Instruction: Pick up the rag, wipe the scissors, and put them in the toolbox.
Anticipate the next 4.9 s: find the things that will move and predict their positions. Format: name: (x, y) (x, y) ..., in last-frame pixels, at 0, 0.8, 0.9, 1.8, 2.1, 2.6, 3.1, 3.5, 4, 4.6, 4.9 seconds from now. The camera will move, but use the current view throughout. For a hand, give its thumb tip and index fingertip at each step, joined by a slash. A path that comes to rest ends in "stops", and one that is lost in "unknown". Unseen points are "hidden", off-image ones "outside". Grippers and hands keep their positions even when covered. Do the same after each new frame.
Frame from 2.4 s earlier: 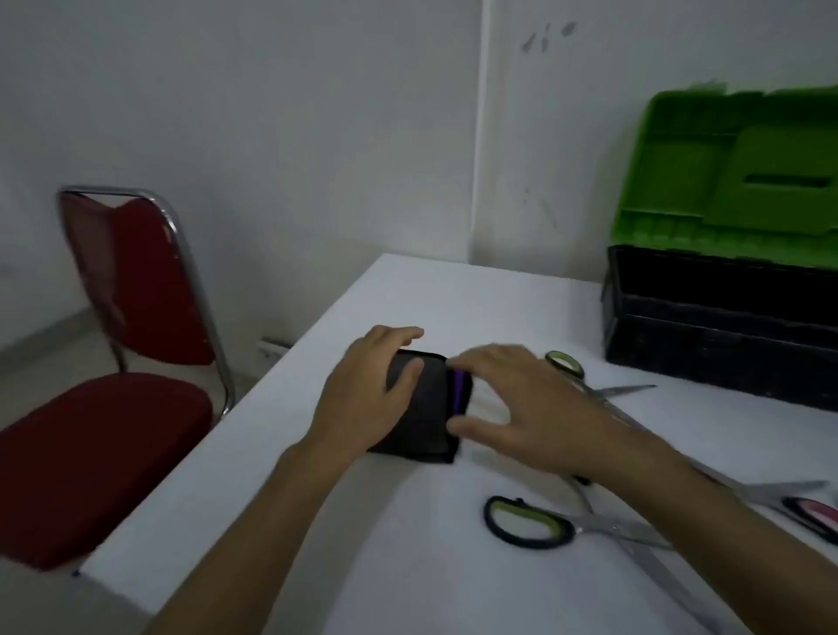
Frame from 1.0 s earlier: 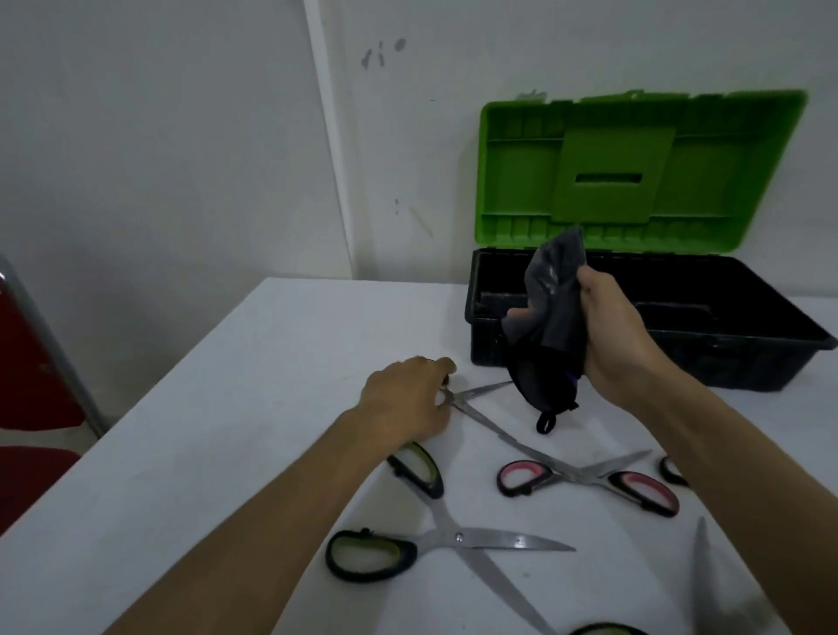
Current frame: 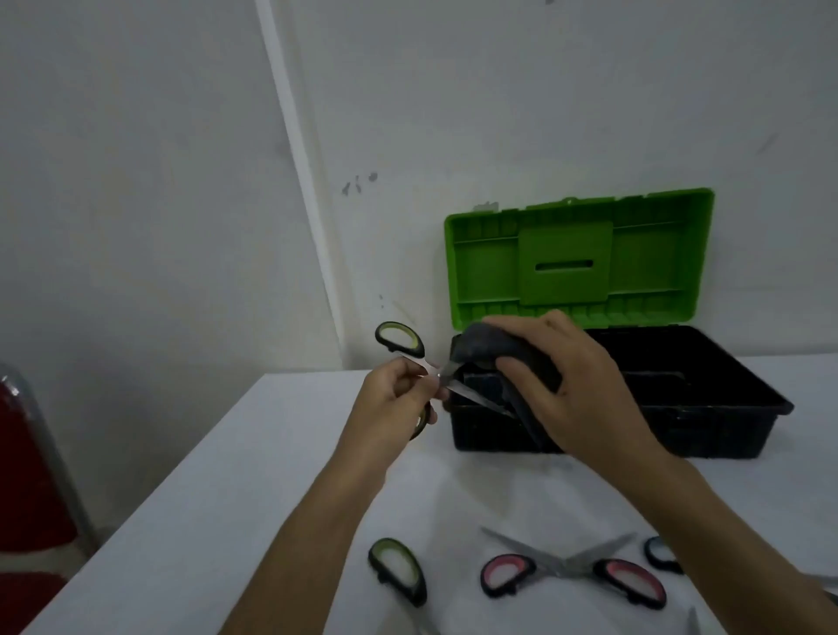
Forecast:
dark gray rag: (504, 360) (533, 347) (504, 371) (478, 393) (514, 363) (489, 403) (483, 399) (489, 398) (495, 419) (525, 433) (502, 401)
small green-handled scissors: (440, 377) (453, 372) (456, 374) (435, 378) (430, 372) (424, 378) (432, 367) (437, 366) (417, 362) (402, 357) (432, 373)
left hand: (431, 372)/(439, 383) (455, 351)/(454, 373) (459, 351)/(456, 378) (442, 355)/(435, 381) (434, 349)/(430, 372) (425, 358)/(421, 380) (437, 344)/(435, 367) (440, 342)/(440, 363) (415, 340)/(423, 359) (402, 337)/(408, 361) (434, 350)/(431, 373)
right hand: (505, 354)/(489, 313) (506, 348)/(508, 320) (478, 371)/(474, 345) (468, 368)/(458, 341) (504, 347)/(495, 315) (474, 389)/(457, 362) (486, 378)/(456, 359) (488, 377)/(461, 358) (488, 393)/(459, 385) (490, 404)/(468, 391) (471, 377)/(472, 348)

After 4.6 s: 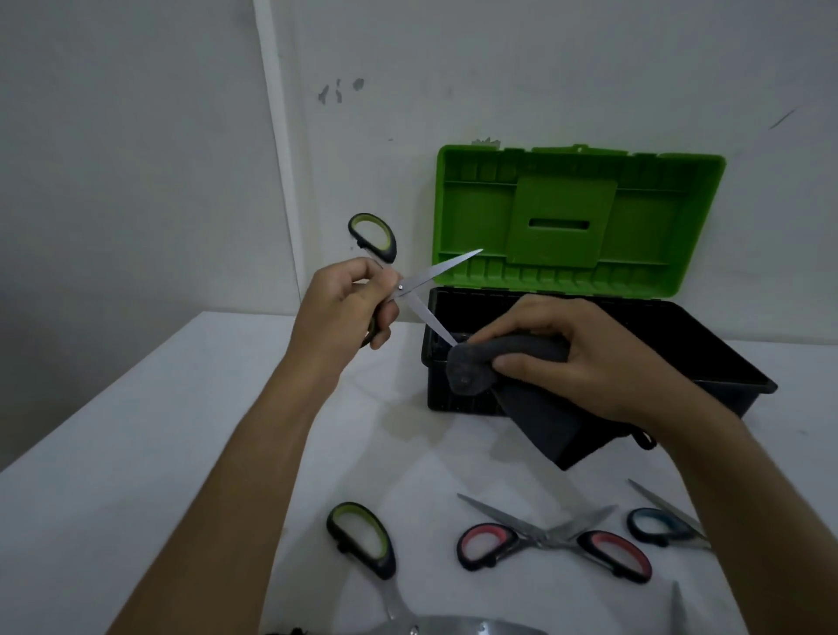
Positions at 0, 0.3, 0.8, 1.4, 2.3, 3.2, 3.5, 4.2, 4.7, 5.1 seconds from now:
dark gray rag: (534, 393) (512, 353) (538, 326) (607, 320) (547, 339) (577, 314) (561, 313) (529, 379) (580, 327) (578, 328)
small green-handled scissors: (401, 287) (434, 311) (439, 301) (449, 304) (495, 313) (485, 321) (481, 312) (453, 279) (482, 298) (501, 316)
left hand: (391, 271)/(396, 300) (428, 291)/(422, 318) (434, 283)/(426, 309) (445, 291)/(442, 306) (490, 322)/(494, 314) (474, 319)/(477, 328) (464, 311)/(466, 320) (442, 284)/(448, 284) (467, 288)/(479, 296) (487, 308)/(483, 319)
right hand: (492, 358)/(468, 340) (477, 323)/(478, 290) (508, 302)/(515, 269) (579, 264)/(579, 247) (510, 310)/(518, 279) (563, 284)/(569, 254) (548, 279)/(551, 249) (490, 320)/(487, 307) (554, 277)/(557, 259) (552, 286)/(558, 257)

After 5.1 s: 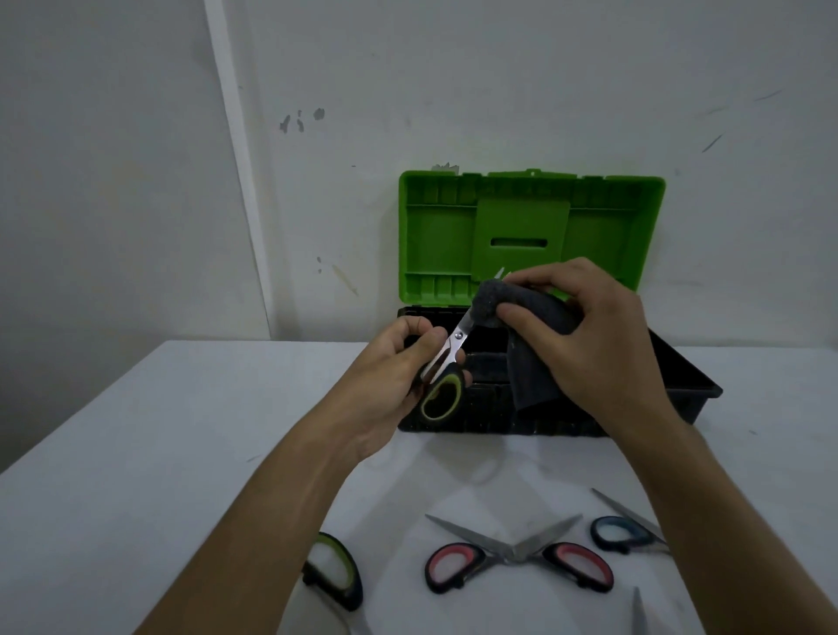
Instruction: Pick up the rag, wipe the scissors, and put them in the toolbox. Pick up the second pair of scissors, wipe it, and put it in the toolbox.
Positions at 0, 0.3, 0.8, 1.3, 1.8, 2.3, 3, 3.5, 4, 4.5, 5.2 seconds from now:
dark gray rag: (529, 346) (520, 351) (563, 317) (555, 324) (505, 349) (505, 355) (358, 429) (340, 465) (351, 440) stops
small green-handled scissors: (458, 336) (456, 349) (464, 345) (447, 347) (439, 343) (427, 352) (262, 388) (228, 406) (356, 333) (460, 347) (481, 377)
left hand: (444, 330)/(441, 340) (466, 341)/(454, 334) (455, 349)/(433, 327) (433, 349)/(405, 320) (428, 348)/(400, 322) (422, 355)/(397, 338) (270, 394)/(275, 376) (233, 418)/(243, 403) (334, 322)/(338, 337) (435, 342)/(431, 343) (473, 429)/(461, 419)
right hand: (503, 307)/(508, 279) (488, 316)/(494, 289) (549, 283)/(555, 262) (548, 290)/(553, 260) (492, 312)/(496, 300) (490, 313)/(495, 301) (356, 380)/(371, 371) (333, 411)/(336, 408) (401, 339)/(399, 344) (484, 339)/(490, 347) (489, 414)/(516, 425)

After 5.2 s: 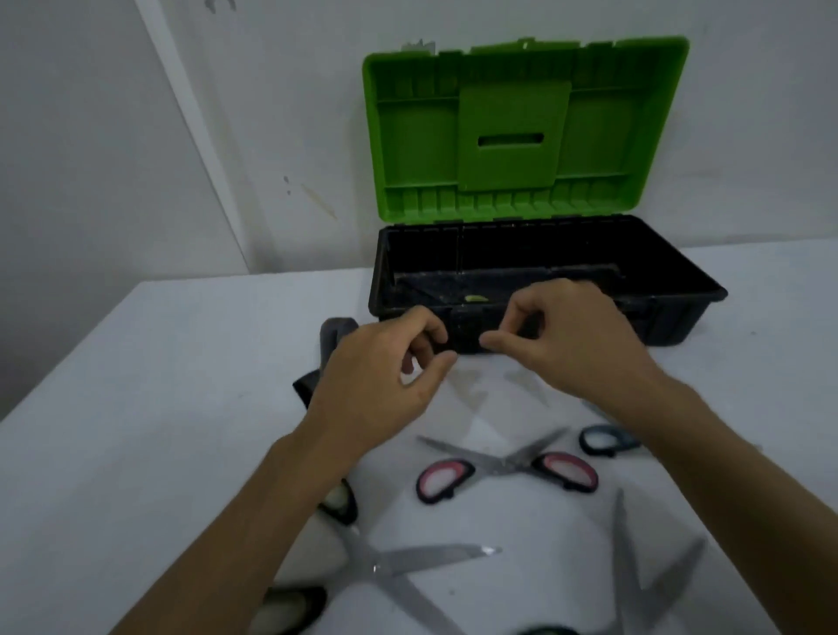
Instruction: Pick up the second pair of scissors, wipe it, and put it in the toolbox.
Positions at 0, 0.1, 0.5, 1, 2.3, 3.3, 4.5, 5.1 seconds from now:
dark gray rag: (327, 360) (327, 360) (327, 360) (327, 360) (356, 326) (432, 253) (443, 249) (432, 257)
pink-handled scissors: (504, 466) (504, 466) (502, 465) (429, 366) (252, 290) (376, 262) (368, 247) (366, 256)
left hand: (458, 354)/(446, 345) (473, 412)/(449, 406) (466, 478)/(440, 456) (386, 397)/(382, 380) (249, 298)/(256, 316) (383, 266)/(361, 293) (373, 251)/(350, 278) (371, 262)/(353, 282)
right hand: (476, 336)/(505, 346) (482, 398)/(510, 396) (513, 486)/(524, 441) (460, 392)/(472, 376) (341, 285)/(332, 270) (404, 224)/(413, 188) (430, 204)/(412, 175) (417, 218)/(404, 185)

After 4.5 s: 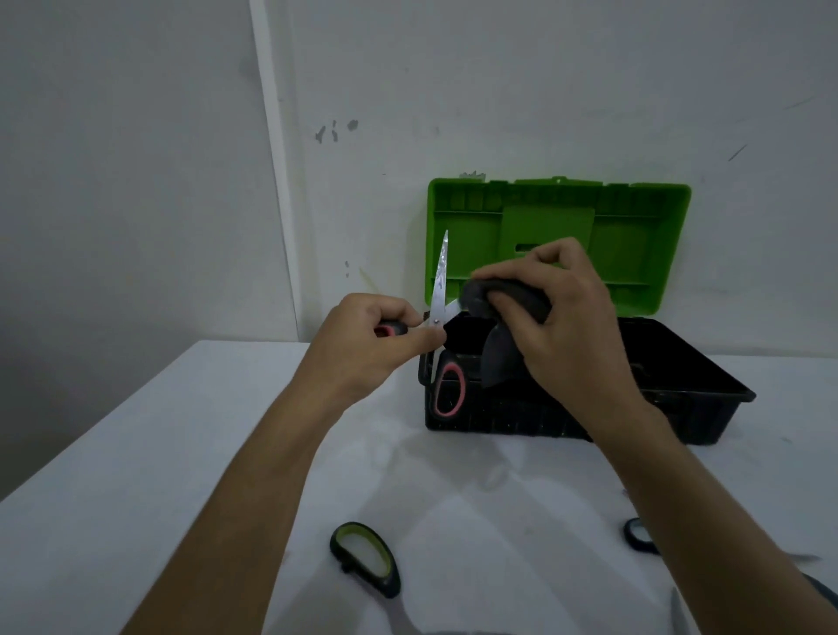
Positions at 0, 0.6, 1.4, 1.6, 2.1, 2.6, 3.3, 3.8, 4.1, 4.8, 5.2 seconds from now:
dark gray rag: (504, 327) (491, 335) (537, 319) (541, 314) (559, 307) (483, 364) (495, 372) (479, 356) (496, 371) (521, 346) (534, 325)
pink-handled scissors: (436, 322) (431, 330) (476, 370) (458, 357) (458, 358) (436, 341) (429, 314) (430, 338) (439, 337) (432, 348) (402, 315)
left hand: (445, 324)/(421, 345) (440, 334)/(419, 350) (496, 394)/(455, 333) (479, 376)/(434, 326) (479, 378)/(439, 334) (457, 353)/(413, 318) (442, 328)/(417, 334) (458, 348)/(417, 357) (445, 342)/(424, 356) (437, 347)/(419, 365) (388, 315)/(397, 313)
right hand: (495, 291)/(482, 268) (481, 301)/(473, 275) (522, 281)/(521, 264) (521, 283)/(517, 258) (544, 277)/(548, 251) (465, 331)/(451, 313) (461, 337)/(443, 326) (455, 323)/(443, 312) (467, 333)/(451, 325) (508, 312)/(501, 294) (519, 288)/(513, 269)

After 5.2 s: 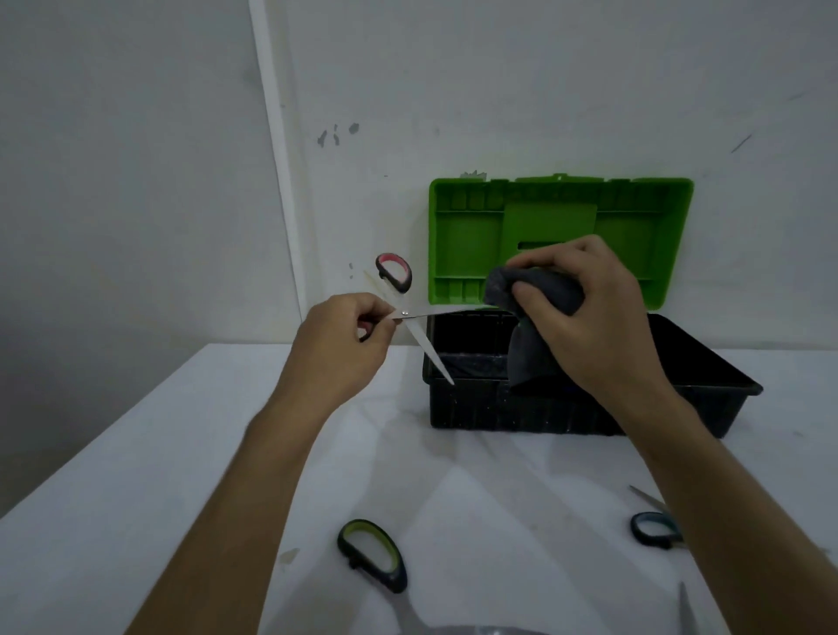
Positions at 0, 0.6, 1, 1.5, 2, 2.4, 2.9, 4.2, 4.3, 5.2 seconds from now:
dark gray rag: (532, 321) (482, 356) (524, 335) (494, 353) (503, 354) (501, 348) (469, 399) (462, 385) (463, 391) (477, 392)
pink-handled scissors: (405, 314) (440, 320) (418, 310) (428, 325) (429, 328) (419, 327) (426, 329) (421, 334) (422, 332) (428, 328)
left hand: (390, 315)/(400, 313) (439, 324)/(448, 317) (407, 316)/(417, 305) (420, 334)/(429, 324) (417, 335)/(427, 324) (410, 329)/(420, 324) (401, 320)/(425, 326) (404, 319)/(421, 328) (403, 318)/(421, 327) (406, 318)/(429, 326)
right hand: (519, 285)/(512, 266) (455, 324)/(453, 303) (506, 301)/(507, 287) (465, 324)/(472, 311) (477, 324)/(478, 309) (485, 318)/(477, 300) (433, 364)/(415, 347) (447, 353)/(433, 334) (445, 360)/(429, 341) (455, 346)/(425, 326)

